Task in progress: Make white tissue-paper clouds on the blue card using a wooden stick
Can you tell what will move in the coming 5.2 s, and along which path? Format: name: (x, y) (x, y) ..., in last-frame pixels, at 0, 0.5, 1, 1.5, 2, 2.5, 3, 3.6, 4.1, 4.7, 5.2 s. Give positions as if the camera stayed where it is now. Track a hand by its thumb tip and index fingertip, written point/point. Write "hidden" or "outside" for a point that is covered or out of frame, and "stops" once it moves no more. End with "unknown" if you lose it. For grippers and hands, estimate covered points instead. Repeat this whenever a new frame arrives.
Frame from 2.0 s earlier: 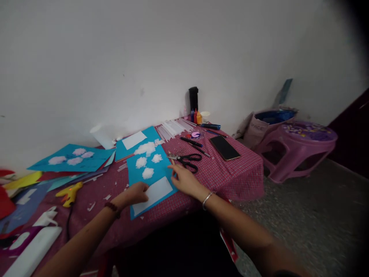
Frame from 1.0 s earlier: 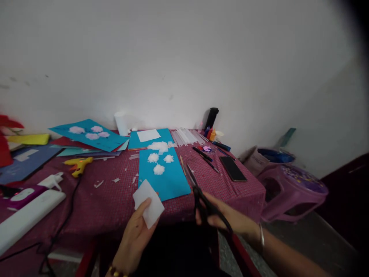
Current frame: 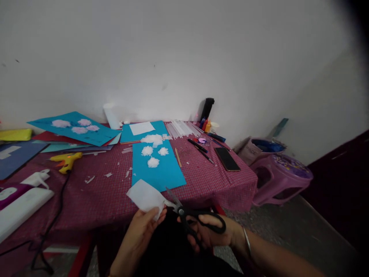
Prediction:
black-handled scissors: (190, 216) (189, 215) (191, 221) (192, 219) (187, 217) (187, 213) (185, 211) (187, 208) (183, 171) (169, 159) (164, 171)
white tissue paper sheet: (146, 198) (154, 202) (155, 205) (158, 207) (158, 206) (157, 201) (160, 204) (164, 204) (133, 170) (135, 151) (131, 149)
left hand: (161, 209)/(158, 201) (167, 215)/(166, 208) (168, 218)/(169, 212) (162, 206)/(165, 206) (168, 208)/(174, 214) (168, 206)/(172, 213) (173, 213)/(176, 217) (175, 213)/(176, 217) (140, 167)/(136, 164) (129, 144)/(134, 142) unknown
right hand: (202, 217)/(182, 226) (199, 212)/(183, 223) (197, 216)/(185, 228) (203, 216)/(188, 230) (198, 214)/(185, 228) (203, 211)/(182, 224) (199, 212)/(179, 223) (199, 210)/(181, 222) (188, 178)/(181, 180) (173, 158)/(166, 167) (170, 177)/(163, 170)

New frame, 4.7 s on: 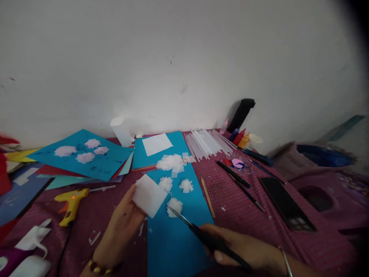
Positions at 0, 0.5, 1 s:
black-handled scissors: (205, 237) (192, 234) (172, 232)
white tissue paper sheet: (149, 195) (143, 194) (136, 193)
right hand: (219, 259)/(198, 244) (204, 257)/(190, 231) (177, 224)/(166, 212)

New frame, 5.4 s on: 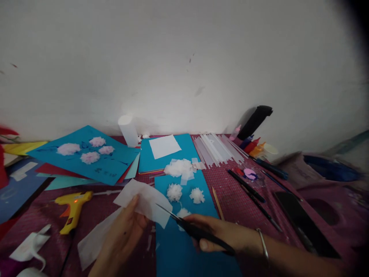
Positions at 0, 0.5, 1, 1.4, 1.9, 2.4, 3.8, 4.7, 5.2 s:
black-handled scissors: (193, 229) (193, 229) (193, 228) (193, 227) (193, 228) (194, 228) (200, 235) (200, 238) (198, 235)
white tissue paper strip: hidden (148, 200) (150, 199) (154, 201) (160, 212) hidden (160, 210) (158, 210) (158, 204)
right hand: (203, 256)/(181, 227) (197, 253)/(182, 225) (198, 251)/(182, 226) (202, 248)/(181, 227) (200, 251)/(181, 226) (205, 248)/(185, 231) (208, 261)/(187, 232) (199, 263)/(184, 227) (201, 260)/(185, 230)

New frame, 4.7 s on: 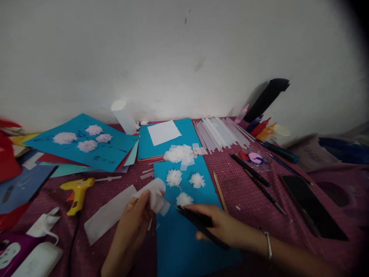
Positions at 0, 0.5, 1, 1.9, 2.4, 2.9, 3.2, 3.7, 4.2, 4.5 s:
black-handled scissors: (197, 221) (195, 218) (194, 219) (193, 222) (193, 223) (190, 220) (187, 220) (192, 222) (198, 247) (213, 209)
white tissue paper strip: (155, 195) (155, 190) (159, 200) (160, 206) (161, 210) (162, 209) (163, 212) (149, 209) (143, 197) (153, 177)
left hand: (154, 191)/(158, 194) (164, 197)/(157, 182) (173, 204)/(167, 191) unknown
right hand: (195, 244)/(182, 211) (197, 242)/(183, 213) (196, 242)/(184, 214) (203, 244)/(186, 227) (195, 245)/(183, 224) (189, 243)/(182, 225) (194, 241)/(183, 225) (207, 241)/(194, 236) outside/(202, 240) (223, 231)/(200, 208)

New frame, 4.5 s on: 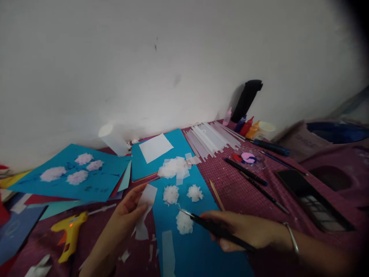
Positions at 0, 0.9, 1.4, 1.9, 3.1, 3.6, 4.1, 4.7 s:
black-handled scissors: (210, 226) (190, 176) (194, 170) (197, 172) (195, 169) stops
white tissue paper strip: (146, 202) (165, 177) (161, 171) hidden (162, 167) (167, 164) (170, 163) (165, 156)
left hand: (152, 201)/(148, 186) (173, 167)/(172, 153) (169, 161)/(167, 162) unknown
right hand: (221, 252)/(199, 226) (195, 183)/(187, 182) (195, 174)/(195, 178) (202, 176)/(199, 181) (199, 171)/(196, 177) (194, 173)/(191, 177) (193, 173)/(195, 176) (199, 171)/(197, 176)

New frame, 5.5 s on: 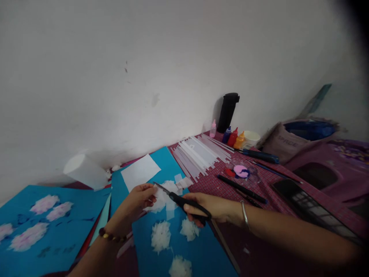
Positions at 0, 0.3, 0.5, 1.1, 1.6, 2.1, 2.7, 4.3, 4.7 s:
black-handled scissors: (181, 202) (183, 199) (187, 201) outside outside outside (177, 220) (183, 211) (184, 205)
white tissue paper strip: hidden hidden outside outside hidden outside (133, 222) (155, 206) (157, 199)
left hand: (160, 188)/(156, 192) (156, 186)/(153, 193) (153, 192)/(150, 183) outside outside (128, 271)/(117, 274) (144, 209)/(135, 213) (159, 204)/(162, 184) (161, 199)/(163, 180)
right hand: (183, 207)/(183, 210) (189, 197)/(183, 212) (196, 199)/(185, 211) outside outside outside (181, 236)/(172, 223) (190, 227)/(185, 220) (190, 214)/(188, 215)

